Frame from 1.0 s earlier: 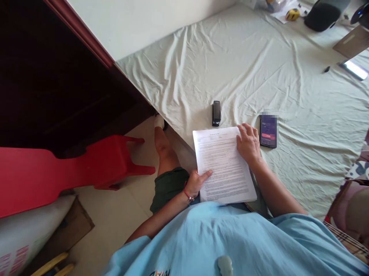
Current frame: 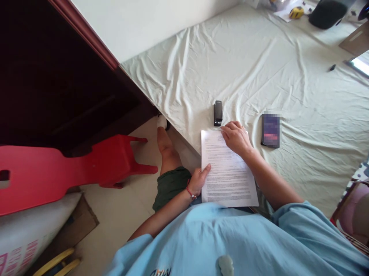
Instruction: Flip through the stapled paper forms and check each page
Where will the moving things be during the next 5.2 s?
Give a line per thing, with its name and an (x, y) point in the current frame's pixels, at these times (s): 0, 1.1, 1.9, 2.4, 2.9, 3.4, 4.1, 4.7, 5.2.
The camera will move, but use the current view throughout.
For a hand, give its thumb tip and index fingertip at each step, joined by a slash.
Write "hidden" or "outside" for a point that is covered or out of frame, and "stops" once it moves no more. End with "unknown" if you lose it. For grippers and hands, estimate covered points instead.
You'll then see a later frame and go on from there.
stack of printed paper forms: (228, 168) (230, 161) (232, 166) (233, 165) (229, 164) (231, 166) (237, 159) (237, 155) (237, 154)
left hand: (212, 165)/(217, 171) (214, 140)/(212, 140) (218, 145)/(218, 147) (217, 142)/(217, 146) (218, 142)/(217, 139) (223, 140)/(221, 141) (219, 135)/(217, 135) stops
right hand: (221, 132)/(219, 132) (214, 123)/(214, 129) (209, 131)/(204, 130) (212, 129)/(209, 128) (215, 127)/(219, 135) (219, 128)/(223, 135) (224, 123)/(222, 127) (220, 104)/(219, 102) (205, 105)/(204, 106)

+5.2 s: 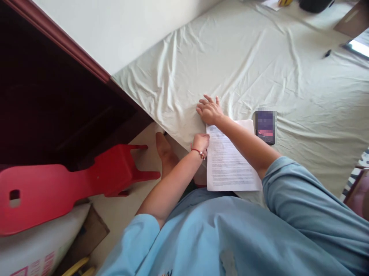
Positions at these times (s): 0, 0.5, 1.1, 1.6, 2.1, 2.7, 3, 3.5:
stack of printed paper forms: (232, 155) (230, 166) (223, 158) (225, 150) (222, 151) (218, 149) stops
left hand: (211, 137)/(211, 138) (207, 144)/(206, 149) (199, 143)/(198, 144) (209, 156)/(212, 152) (211, 158)/(212, 154) (199, 152)/(205, 152) stops
right hand: (196, 109)/(197, 109) (222, 109)/(221, 101) (241, 143)/(235, 143) (245, 142)/(240, 141) (242, 143)/(235, 140) (242, 140)/(238, 143) (244, 139)/(242, 147) (241, 141)/(240, 147)

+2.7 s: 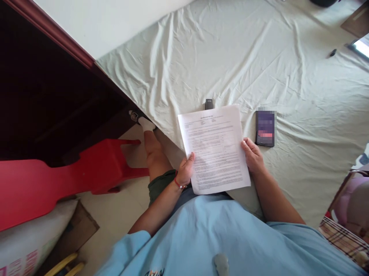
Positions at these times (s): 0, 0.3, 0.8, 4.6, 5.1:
left hand: (194, 153)/(201, 152) (195, 153)/(201, 152) (195, 153)/(201, 152) (208, 156)/(207, 155) (207, 155)/(207, 152)

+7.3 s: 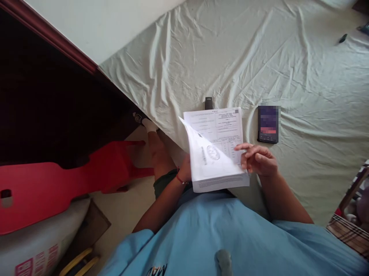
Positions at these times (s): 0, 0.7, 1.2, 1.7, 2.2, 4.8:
left hand: (201, 148)/(203, 151) (208, 155)/(207, 153) stops
right hand: (253, 156)/(245, 159) (233, 146)/(245, 127) (235, 147)/(240, 129) (246, 143)/(239, 140) (260, 137)/(245, 133) (249, 189)/(227, 184)

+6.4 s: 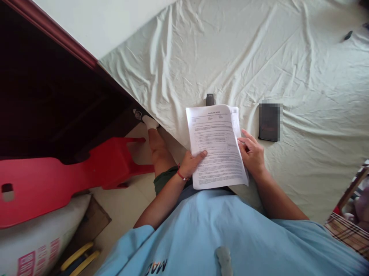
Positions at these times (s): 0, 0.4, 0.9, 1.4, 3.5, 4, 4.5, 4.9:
right hand: (239, 142)/(235, 142) (239, 142)/(236, 143) (240, 141)/(235, 143) (243, 138)/(242, 134) (242, 187)/(225, 180) (239, 184)/(222, 177) (242, 177)/(228, 145) (245, 141)/(246, 132)

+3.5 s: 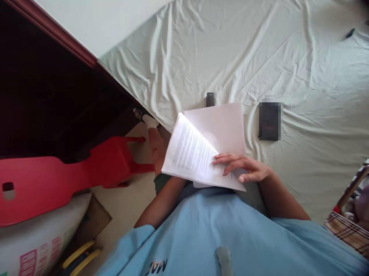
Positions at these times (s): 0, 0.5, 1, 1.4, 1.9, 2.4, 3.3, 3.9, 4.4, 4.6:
stack of printed paper forms: (214, 146) (215, 147) (217, 146) (220, 145) (222, 155) (227, 171) (224, 166) (228, 166) (229, 166) (229, 161)
right hand: (242, 186)/(225, 179) (239, 183)/(222, 176) (242, 175)/(228, 144) (245, 140)/(246, 131) (246, 132)/(246, 119) (209, 127)/(213, 133) (202, 125)/(208, 131) (202, 126)/(202, 129) (213, 124)/(215, 130) (214, 119)/(214, 125)

